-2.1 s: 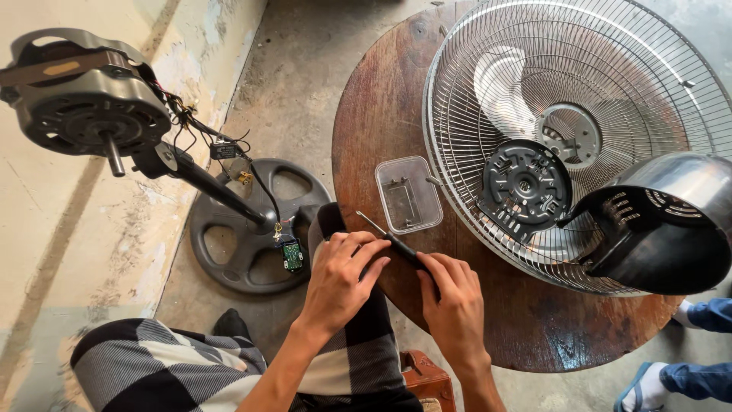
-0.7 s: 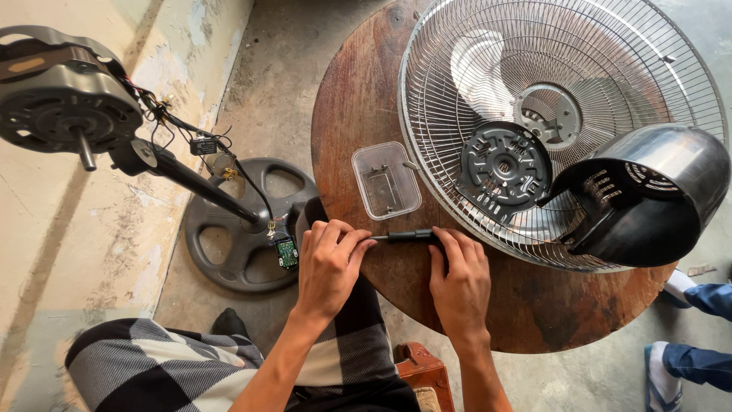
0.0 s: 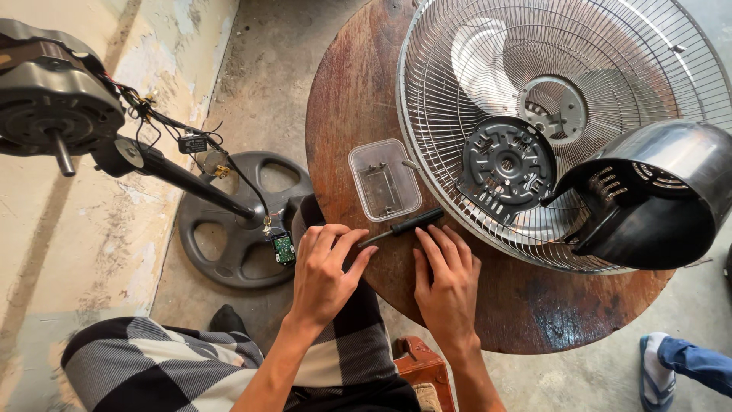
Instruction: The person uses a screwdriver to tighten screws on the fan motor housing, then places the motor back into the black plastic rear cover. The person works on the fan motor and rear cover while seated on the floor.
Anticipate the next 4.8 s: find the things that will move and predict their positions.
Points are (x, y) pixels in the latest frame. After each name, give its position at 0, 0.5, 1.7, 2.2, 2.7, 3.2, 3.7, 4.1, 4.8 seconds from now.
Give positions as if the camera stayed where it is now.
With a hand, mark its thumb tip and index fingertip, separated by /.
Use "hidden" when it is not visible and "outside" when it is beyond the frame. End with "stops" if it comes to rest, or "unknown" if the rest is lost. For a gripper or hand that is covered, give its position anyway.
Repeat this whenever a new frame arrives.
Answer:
black plastic rear motor cover: (646, 195) (646, 195) (647, 175) (608, 76) outside outside outside outside (31, 40)
metal fan motor: (48, 94) (48, 94) (48, 94) (48, 94) (48, 94) (48, 94) (48, 94) (69, 112) (108, 131)
left hand: (371, 251)/(362, 233) (383, 255)/(374, 236) (568, 172)/(601, 134) (482, 122)/(516, 60) (135, 90)/(100, 15) outside outside outside (16, 167)/outside
right hand: (418, 251)/(421, 230) (429, 266)/(437, 243) (632, 250)/(677, 234) (605, 198)/(669, 161) (330, 123)/(371, 35) (235, 56)/outside outside (154, 36)/outside (141, 78)/(154, 40)

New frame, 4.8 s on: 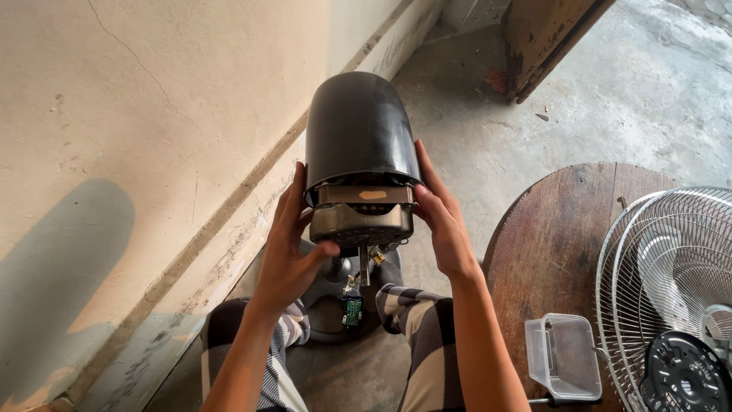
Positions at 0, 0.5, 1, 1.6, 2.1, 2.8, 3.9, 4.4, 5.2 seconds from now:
black plastic rear motor cover: (360, 135) (361, 134) (353, 137) (350, 147) (357, 153) (357, 156) (343, 161) (347, 161) (350, 156)
metal fan motor: (361, 213) (362, 213) (364, 217) (363, 220) (363, 223) (361, 224) (339, 229) (352, 226) (343, 218)
left hand: (332, 253)/(297, 164) (351, 245)/(304, 167) (338, 258)/(297, 178) (324, 245)/(299, 205) (332, 235)/(296, 198) (326, 231)/(295, 199) (304, 233)/(280, 217) (316, 238)/(274, 170) (292, 202)/(290, 160)
right hand: (422, 190)/(422, 147) (381, 250)/(422, 149) (383, 249)/(415, 150) (378, 247)/(414, 158) (378, 231)/(420, 164) (378, 230)/(420, 171) (377, 243)/(390, 236) (376, 244)/(387, 229) (371, 253)/(385, 246)

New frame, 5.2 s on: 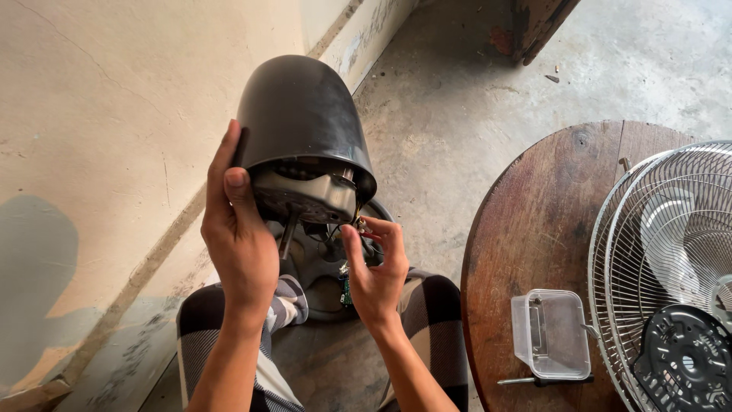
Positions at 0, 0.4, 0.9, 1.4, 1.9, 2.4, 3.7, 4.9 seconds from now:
black plastic rear motor cover: (303, 121) (304, 124) (290, 107) (288, 98) (302, 87) (318, 69) (415, 144) (405, 130)
metal fan motor: (304, 192) (304, 193) (298, 179) (290, 173) (296, 172) (296, 174) (299, 166) (293, 160)
left hand: (232, 175)/(237, 129) (231, 188)/(236, 139) (213, 168)/(218, 127) (203, 149)/(216, 114) (210, 118)/(237, 91) (232, 105)/(253, 76) (364, 211)/(351, 222) (349, 202)/(343, 213)
right hand: (348, 230)/(363, 222) (353, 231)/(363, 220) (362, 212)/(371, 223) (356, 207)/(367, 189) (367, 182)/(365, 155) (366, 169)/(372, 142) (433, 193)/(455, 158) (399, 198)/(453, 169)

